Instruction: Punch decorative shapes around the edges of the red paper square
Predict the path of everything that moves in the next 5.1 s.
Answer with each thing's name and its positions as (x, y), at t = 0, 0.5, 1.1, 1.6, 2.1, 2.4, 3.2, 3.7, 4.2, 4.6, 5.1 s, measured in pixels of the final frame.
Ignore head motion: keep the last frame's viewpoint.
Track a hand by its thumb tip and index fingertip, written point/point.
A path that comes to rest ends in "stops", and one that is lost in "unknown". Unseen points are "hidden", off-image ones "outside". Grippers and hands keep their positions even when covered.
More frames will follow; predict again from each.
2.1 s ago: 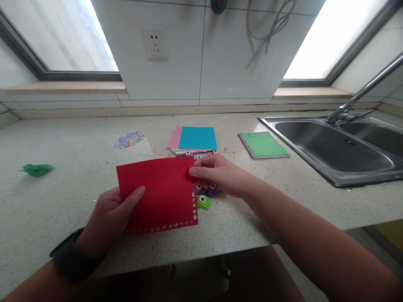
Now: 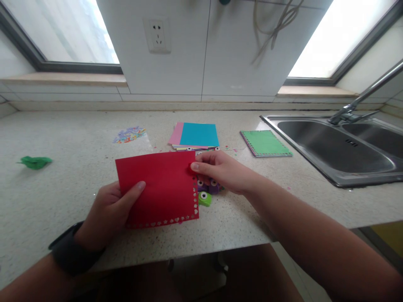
red craft punch: (192, 167) (210, 150) (205, 159) (203, 163) (204, 163) (204, 163) (204, 163) (204, 163) hidden hidden hidden
green craft punch: hidden (197, 170) (197, 170) (197, 170) (197, 170) (197, 170) (197, 165) (211, 135) (210, 144) (209, 145) (207, 147)
left hand: (149, 184)/(149, 186) (148, 181)/(151, 184) (146, 180)/(151, 181) (147, 181)/(152, 181) (146, 181)/(151, 179) (143, 178)/(148, 174) (144, 178)/(147, 175) (144, 179)/(147, 178) (139, 185)/(143, 186) (139, 187)/(143, 188) (140, 188)/(143, 197)
right hand: (189, 164)/(195, 174) (206, 143)/(207, 151) (202, 157)/(202, 156) (202, 160)/(204, 162) (205, 155)/(208, 160) (218, 142)/(214, 142) (196, 158)/(196, 164) (218, 130)/(219, 132) (210, 160)/(216, 138) (208, 160)/(215, 140) (205, 163)/(206, 141)

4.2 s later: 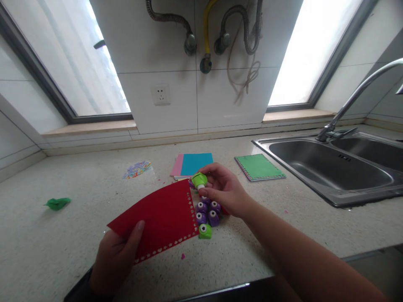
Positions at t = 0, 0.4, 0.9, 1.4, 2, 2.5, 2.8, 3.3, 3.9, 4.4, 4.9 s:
red paper square: (157, 221) (158, 223) (159, 223) (164, 226) stops
green craft punch: (199, 180) (199, 181) (198, 183) (198, 191) (195, 196) (195, 197) stops
left hand: (144, 219)/(147, 221) (144, 222)/(147, 223) (145, 223)/(148, 231) (152, 221)/(153, 229) stops
right hand: (199, 194)/(204, 175) (198, 195)/(203, 177) (196, 196)/(197, 178) (194, 196)/(191, 189) (190, 197)/(190, 198) (190, 198)/(195, 203) (191, 199)/(195, 204) (190, 199)/(195, 205) stops

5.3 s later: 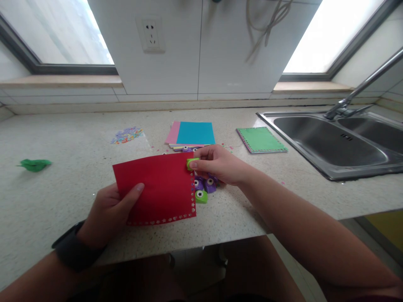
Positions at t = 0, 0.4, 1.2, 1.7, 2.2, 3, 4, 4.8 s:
red paper square: (156, 189) (156, 189) (156, 188) (156, 187) (156, 184) (149, 177) stops
green craft punch: (192, 164) (192, 164) (202, 148) (199, 152) (196, 160) (190, 174) stops
left hand: (145, 183)/(145, 193) (144, 184)/(144, 193) (144, 181)/(147, 185) (143, 179)/(147, 181) (140, 177)/(145, 176) (135, 172)/(139, 168) (137, 175)/(140, 171) (137, 176)/(141, 168)
right hand: (186, 165)/(194, 171) (186, 166)/(194, 169) (199, 146)/(199, 151) (195, 152)/(195, 152) (185, 173)/(187, 174) (198, 153)/(192, 155) (215, 144)/(210, 145) (220, 140)/(214, 139)

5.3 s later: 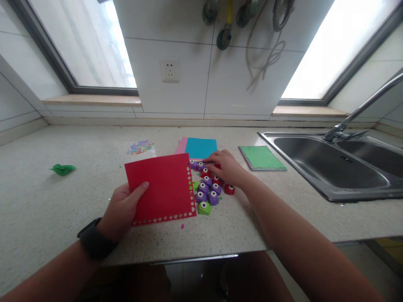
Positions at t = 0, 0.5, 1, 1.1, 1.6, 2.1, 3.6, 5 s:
red paper square: (161, 190) (161, 190) (165, 193) (165, 193) (165, 196) stops
purple craft punch: (201, 166) (208, 166) (211, 158) (212, 153) (206, 158) (204, 163) (202, 169) (199, 174)
left hand: (151, 184)/(153, 178) (152, 185)/(154, 180) (154, 187)/(157, 184) (155, 187)/(158, 185) (155, 187)/(158, 187) (155, 189)/(158, 190) (156, 193)/(157, 196) (159, 192)/(159, 191)
right hand: (207, 165)/(203, 164) (209, 169)/(207, 168) (211, 159)/(209, 159) (214, 152)/(211, 151) (210, 158)/(208, 152) (204, 167)/(205, 160) (200, 173)/(198, 166) (196, 173)/(196, 175)

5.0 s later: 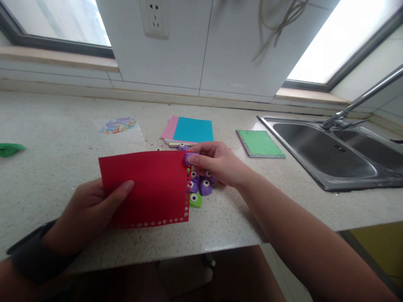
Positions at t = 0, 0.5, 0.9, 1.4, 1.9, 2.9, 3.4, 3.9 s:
purple craft punch: (190, 159) (190, 160) (190, 159) (189, 158) (189, 158) (189, 159) (192, 155) (202, 147)
right hand: (186, 159)/(186, 160) (185, 160)/(185, 161) (185, 159)/(185, 160) (185, 157)/(185, 159) (185, 157)/(185, 159) (185, 157)/(186, 159) (189, 153)/(190, 154) (199, 145)/(199, 146)

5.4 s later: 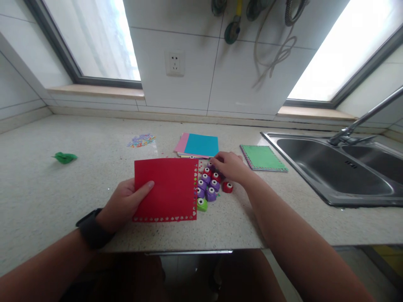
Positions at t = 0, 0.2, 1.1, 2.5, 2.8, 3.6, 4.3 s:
purple craft punch: hidden (222, 173) (222, 173) (222, 173) (222, 173) (221, 173) (204, 160)
right hand: (213, 159)/(215, 164) (218, 154)/(217, 158) (223, 155)/(221, 159) (227, 159)/(227, 161) (226, 162)/(224, 166) (224, 176)/(224, 174) (206, 159)/(208, 157)

